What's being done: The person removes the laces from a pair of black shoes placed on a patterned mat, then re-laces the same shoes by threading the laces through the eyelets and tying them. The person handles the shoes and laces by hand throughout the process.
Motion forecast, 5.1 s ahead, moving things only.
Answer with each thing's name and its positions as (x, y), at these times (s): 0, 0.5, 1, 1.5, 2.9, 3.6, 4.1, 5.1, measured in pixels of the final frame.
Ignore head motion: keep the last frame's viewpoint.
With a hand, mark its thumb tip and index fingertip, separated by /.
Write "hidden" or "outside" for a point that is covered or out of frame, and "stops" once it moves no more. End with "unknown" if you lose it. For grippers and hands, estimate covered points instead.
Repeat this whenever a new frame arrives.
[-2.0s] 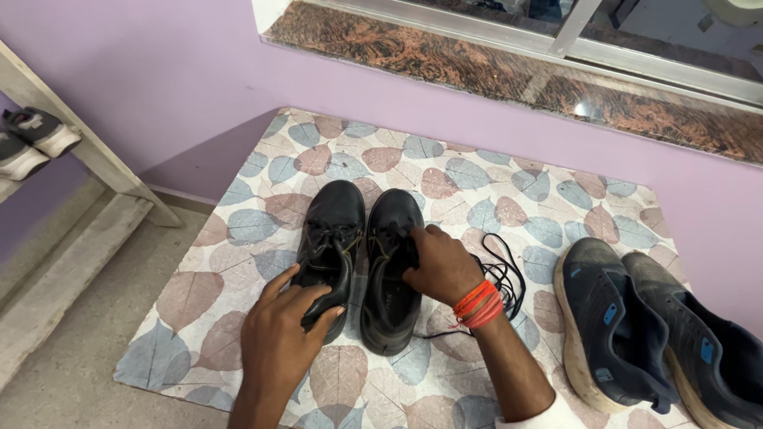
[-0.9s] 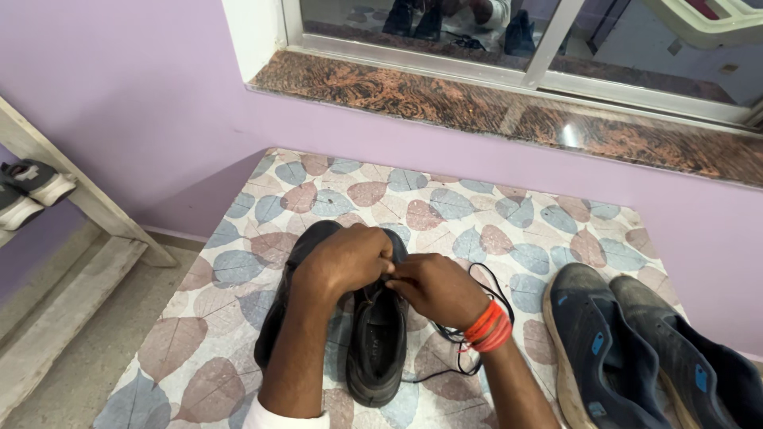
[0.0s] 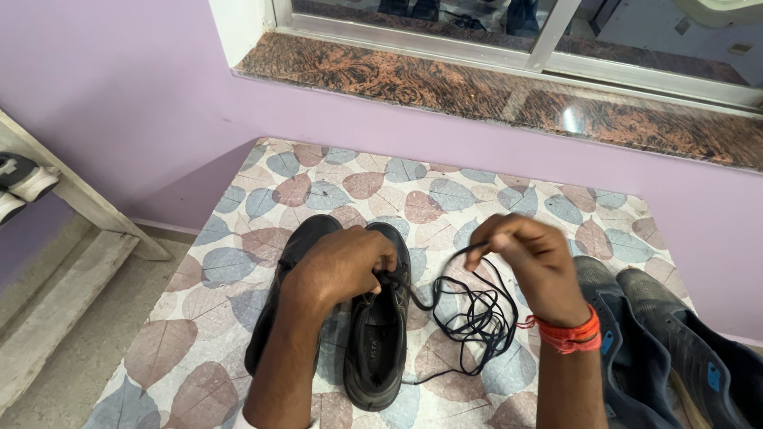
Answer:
black shoelace: (420, 298) (405, 274) (398, 260) (438, 265) (399, 287) (386, 283) stops
left hand: (375, 291)/(387, 270) (384, 276)/(385, 268) (389, 262)/(391, 261) (413, 266)/(415, 246) (368, 280)/(400, 247) (370, 225)/(383, 197) (391, 263)/(389, 261) (362, 292)/(366, 264)
right hand: (498, 237)/(487, 253) (489, 223)/(499, 221) (396, 276)/(403, 274) (486, 231)/(499, 220) (417, 296)/(407, 280) (416, 310)/(398, 287) (392, 302)/(407, 304) (406, 307)/(429, 311)

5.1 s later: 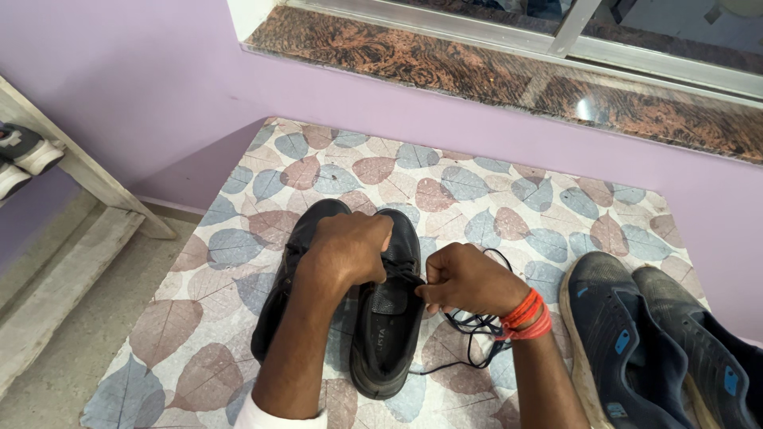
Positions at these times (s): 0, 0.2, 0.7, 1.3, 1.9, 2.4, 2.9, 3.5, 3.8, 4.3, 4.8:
black shoelace: (402, 269) (401, 269) (402, 270) (403, 271) (382, 268) (409, 275) (407, 272) (365, 262) (376, 248) (368, 270) (410, 263)
left hand: (372, 276)/(377, 247) (375, 278)/(377, 252) (401, 277)/(400, 265) (388, 275)/(377, 269) (352, 246)/(347, 258) (396, 279)/(385, 276) (383, 268)/(377, 273) (321, 223)/(318, 230) (323, 202)/(324, 194) (312, 158)/(296, 120) (407, 268)/(391, 256)
right hand: (417, 293)/(442, 298) (420, 290)/(440, 297) (418, 294)/(448, 297) (414, 294)/(447, 296) (412, 293)/(446, 297) (414, 295)/(443, 296) (412, 293)/(443, 297) (410, 293)/(448, 292) (406, 293)/(414, 269) (399, 268)/(394, 264) (412, 271)/(406, 268)

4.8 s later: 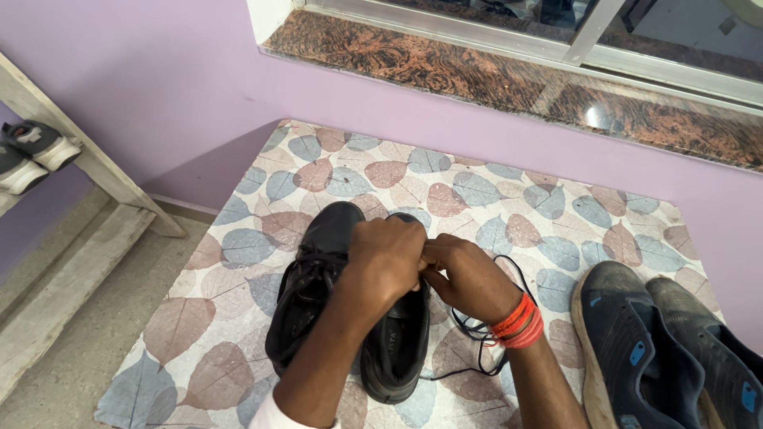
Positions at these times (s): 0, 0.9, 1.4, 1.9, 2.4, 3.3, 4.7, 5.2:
black shoelace: (424, 267) (410, 270) (403, 267) (423, 272) (407, 271) (425, 265) (441, 281) (421, 266)
left hand: (421, 273)/(406, 260) (399, 281)/(390, 243) (395, 279)/(388, 240) (392, 278)/(391, 235) (392, 281)/(388, 228) (389, 280)/(391, 223) (392, 281)/(399, 227) (399, 261)/(402, 266)
right hand: (426, 275)/(421, 272) (412, 283)/(416, 275) (419, 282)/(424, 281) (453, 275)/(459, 276) (405, 279)/(410, 275) (464, 258)/(468, 253) (506, 246)/(507, 234) (416, 295)/(448, 310)

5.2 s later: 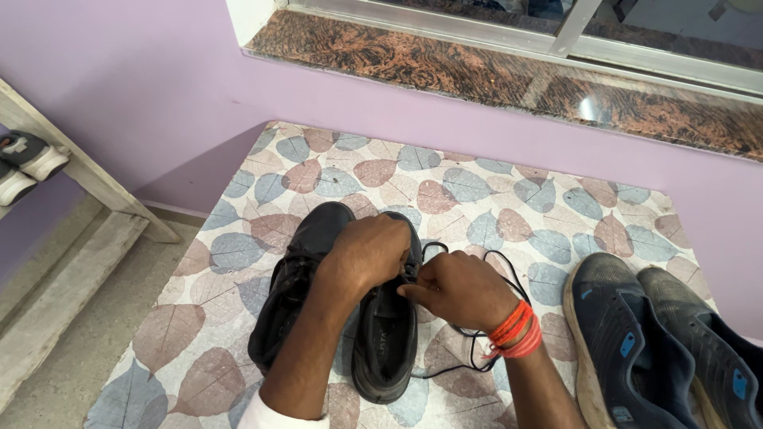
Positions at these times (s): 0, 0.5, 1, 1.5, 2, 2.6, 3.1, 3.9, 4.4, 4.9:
black shoelace: (411, 265) (413, 269) (398, 269) (417, 268) (388, 266) (416, 270) (383, 264) (416, 275) (409, 267) (390, 266)
left hand: (389, 260)/(392, 266) (383, 260)/(383, 266) (361, 256)/(366, 263) (394, 267)/(392, 264) (344, 253)/(347, 261) (394, 275)/(391, 266) (337, 252)/(339, 255) (395, 273)/(393, 266) (396, 280)/(394, 273) (397, 283)/(390, 276)
right hand: (406, 294)/(439, 309) (420, 280)/(439, 315) (424, 280)/(442, 313) (421, 281)/(440, 315) (422, 282)/(435, 311) (422, 284)/(433, 307) (423, 285)/(436, 311) (424, 285)/(435, 309) (403, 306)/(425, 304) (416, 303)/(431, 325)

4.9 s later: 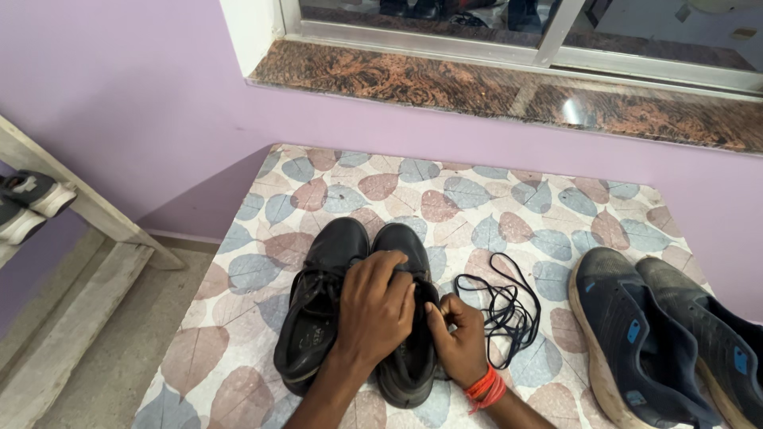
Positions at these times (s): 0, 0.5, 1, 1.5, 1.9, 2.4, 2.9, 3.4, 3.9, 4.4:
black leather shoe: (317, 300) (301, 307) (326, 276) (301, 301) stops
black shoelace: (404, 272) (385, 271) (372, 276) (381, 275) (385, 278) (381, 276) (385, 277) (381, 278) (401, 277) (381, 276)
left hand: (411, 287)/(404, 281) (338, 262)/(338, 257) (310, 267)/(297, 250) (405, 311)/(369, 283) (405, 305)/(370, 255) (395, 297)/(376, 252) (396, 299)/(380, 257) (395, 294)/(386, 259) stops
right hand: (429, 306)/(444, 326) (431, 303)/(448, 326) (431, 304)/(448, 328) (440, 299)/(440, 320) (411, 279)/(407, 269) (405, 280)/(406, 274) (401, 285)/(408, 281) (396, 284)/(408, 281) (437, 275)/(450, 273) (399, 286)/(406, 278)

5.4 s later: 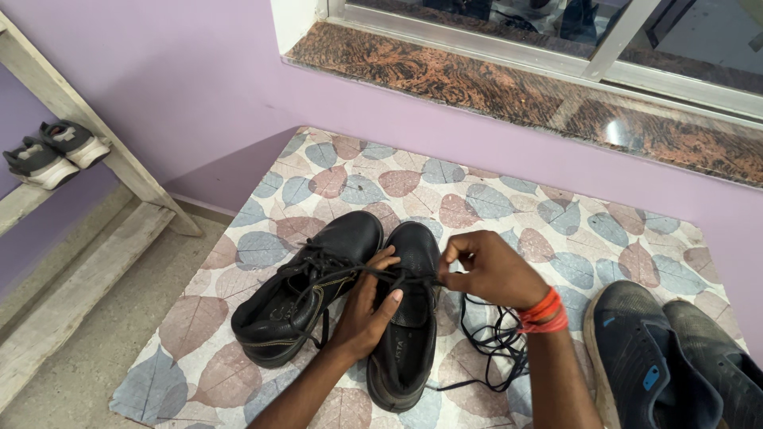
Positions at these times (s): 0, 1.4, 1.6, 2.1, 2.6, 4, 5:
right hand: (440, 280)/(447, 277) (433, 282)/(453, 280) (456, 280)/(460, 279) (483, 283)/(497, 282) (518, 267)/(515, 256) (446, 282)/(451, 280) (437, 275)/(437, 268)

